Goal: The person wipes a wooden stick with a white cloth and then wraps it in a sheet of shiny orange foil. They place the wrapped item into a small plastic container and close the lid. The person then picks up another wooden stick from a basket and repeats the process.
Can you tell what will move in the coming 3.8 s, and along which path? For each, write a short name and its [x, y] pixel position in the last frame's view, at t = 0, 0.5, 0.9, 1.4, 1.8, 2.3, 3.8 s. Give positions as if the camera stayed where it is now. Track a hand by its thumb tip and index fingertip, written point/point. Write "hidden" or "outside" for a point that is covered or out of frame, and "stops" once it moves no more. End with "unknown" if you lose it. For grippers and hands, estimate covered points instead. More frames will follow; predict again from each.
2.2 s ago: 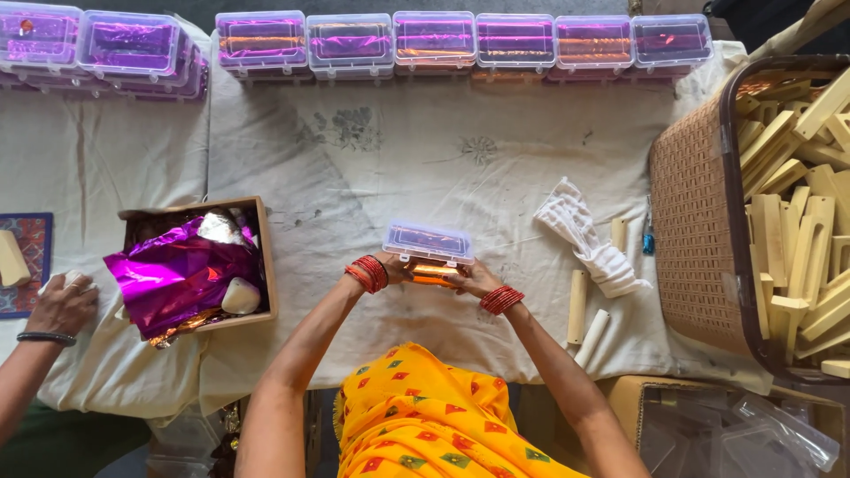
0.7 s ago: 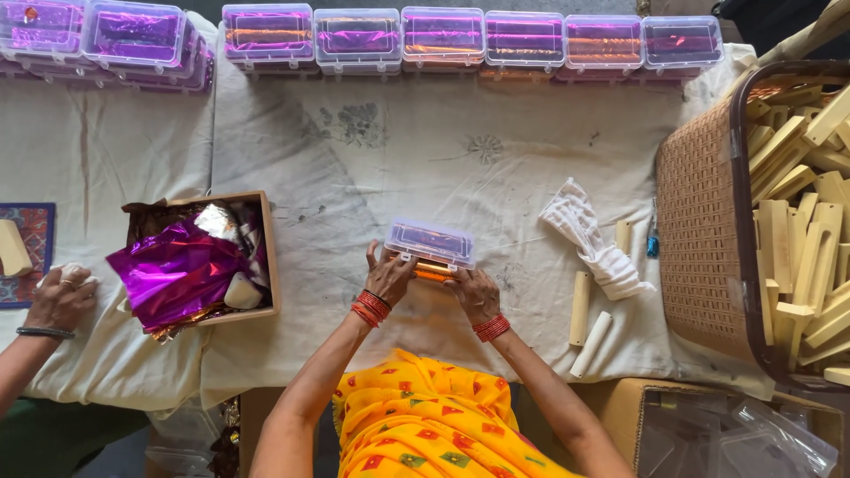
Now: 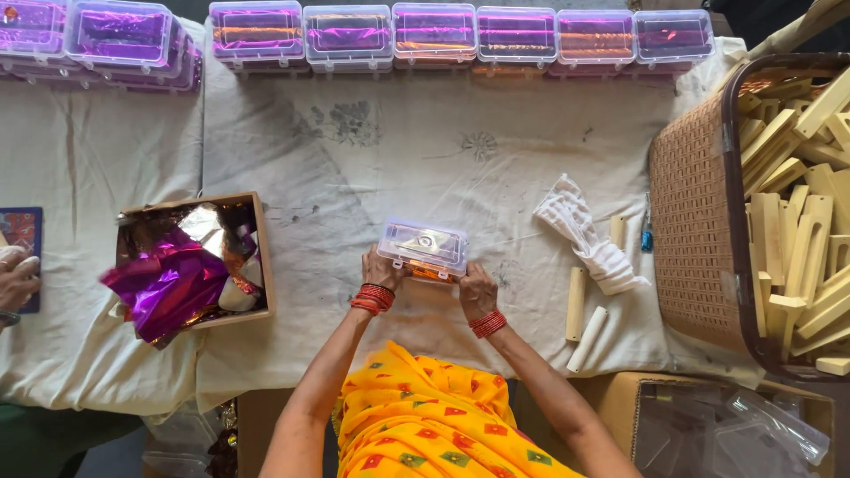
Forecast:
clear plastic container with foil-wrapped sticks: [422, 252] [426, 269] [424, 280] [424, 293] [420, 293] [422, 297] [418, 279]
left hand: [410, 271]/[403, 253] [403, 281]/[399, 261] [398, 299]/[397, 265] [395, 295]/[385, 261] [382, 283]/[376, 263] [385, 289]/[391, 256] unknown
right hand: [462, 275]/[462, 272] [472, 283]/[469, 266] [457, 302]/[452, 278] [459, 300]/[456, 276] [480, 279]/[472, 261] [442, 294]/[447, 263] [434, 290]/[460, 286]

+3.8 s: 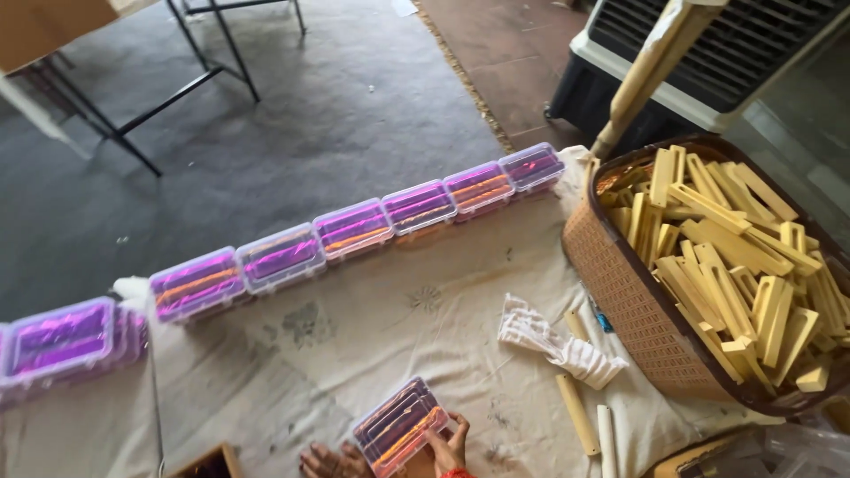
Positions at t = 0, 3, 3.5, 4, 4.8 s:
clear plastic container with foil-wrapped sticks: [401, 426] [582, 166] stops
pale wooden stick: [578, 413] [578, 413] [578, 413] [497, 410] [466, 415]
white cloth: [558, 345] [558, 345] [558, 345] [558, 345] [520, 395]
right hand: [425, 427]/[450, 412] outside [554, 454]/[559, 427] [510, 414]/[501, 391] [500, 373]/[497, 371]

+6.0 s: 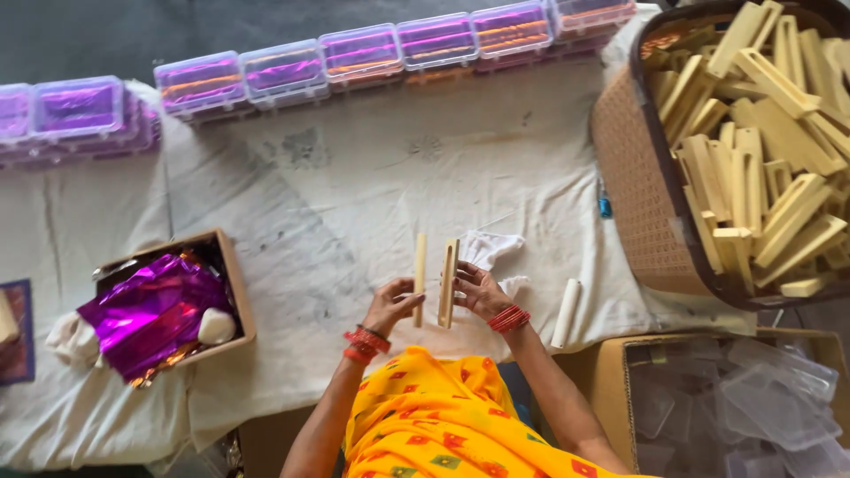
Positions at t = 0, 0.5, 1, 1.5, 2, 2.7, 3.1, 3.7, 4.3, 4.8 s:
pale wooden stick: [420, 279] [429, 291] [428, 294] [428, 295] [425, 297] [423, 295] [421, 302] [420, 301] [421, 305] [397, 305]
slotted pale wooden stick: [449, 281] [432, 300] [429, 304] [429, 304] [427, 303] [433, 299] [436, 306] [437, 305] [439, 303] [411, 300]
left hand: [419, 295]/[417, 284] [431, 308]/[426, 292] [427, 314]/[426, 297] [426, 317]/[425, 296] [427, 310]/[425, 301] [423, 309]/[424, 303] [421, 313]/[423, 307] [421, 313]/[419, 300] [422, 314]/[420, 302] [400, 312]/[396, 304]
right hand: [456, 279]/[450, 264] [439, 291]/[437, 269] [434, 302]/[435, 272] [434, 305]/[435, 274] [436, 292]/[432, 275] [430, 292]/[430, 275] [425, 301]/[428, 279] [424, 300]/[427, 282] [424, 305]/[430, 284] [461, 305]/[464, 278]

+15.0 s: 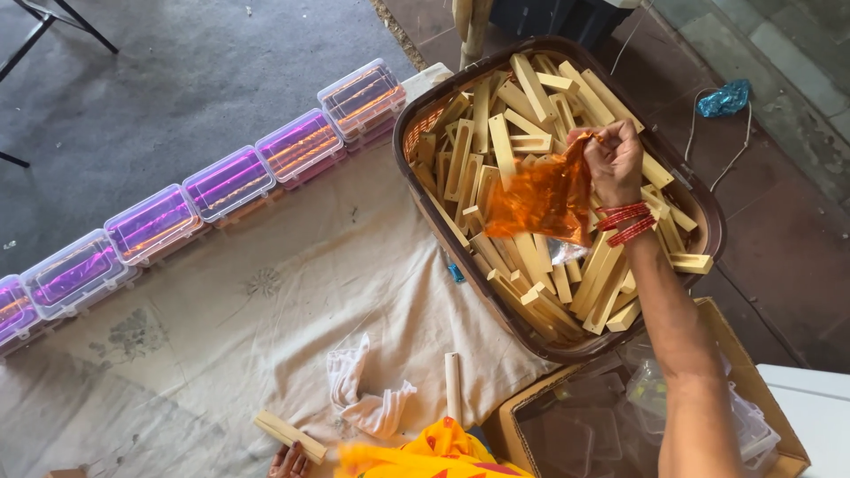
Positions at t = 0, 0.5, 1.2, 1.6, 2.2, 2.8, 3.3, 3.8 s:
pale wooden stick: hidden hidden [321, 385] [374, 363] stops
slotted pale wooden stick: hidden hidden [326, 381] [382, 359] stops
shiny orange foil sheet: [542, 199] [486, 263] [384, 360] [387, 336] stops
right hand: [586, 142]/[597, 135] [519, 203]/[503, 200] [411, 333]/[399, 323] [437, 292]/[427, 286] [487, 233]/[484, 231] [499, 248]/[504, 244] [500, 263]/[498, 255] [478, 242]/[477, 232]

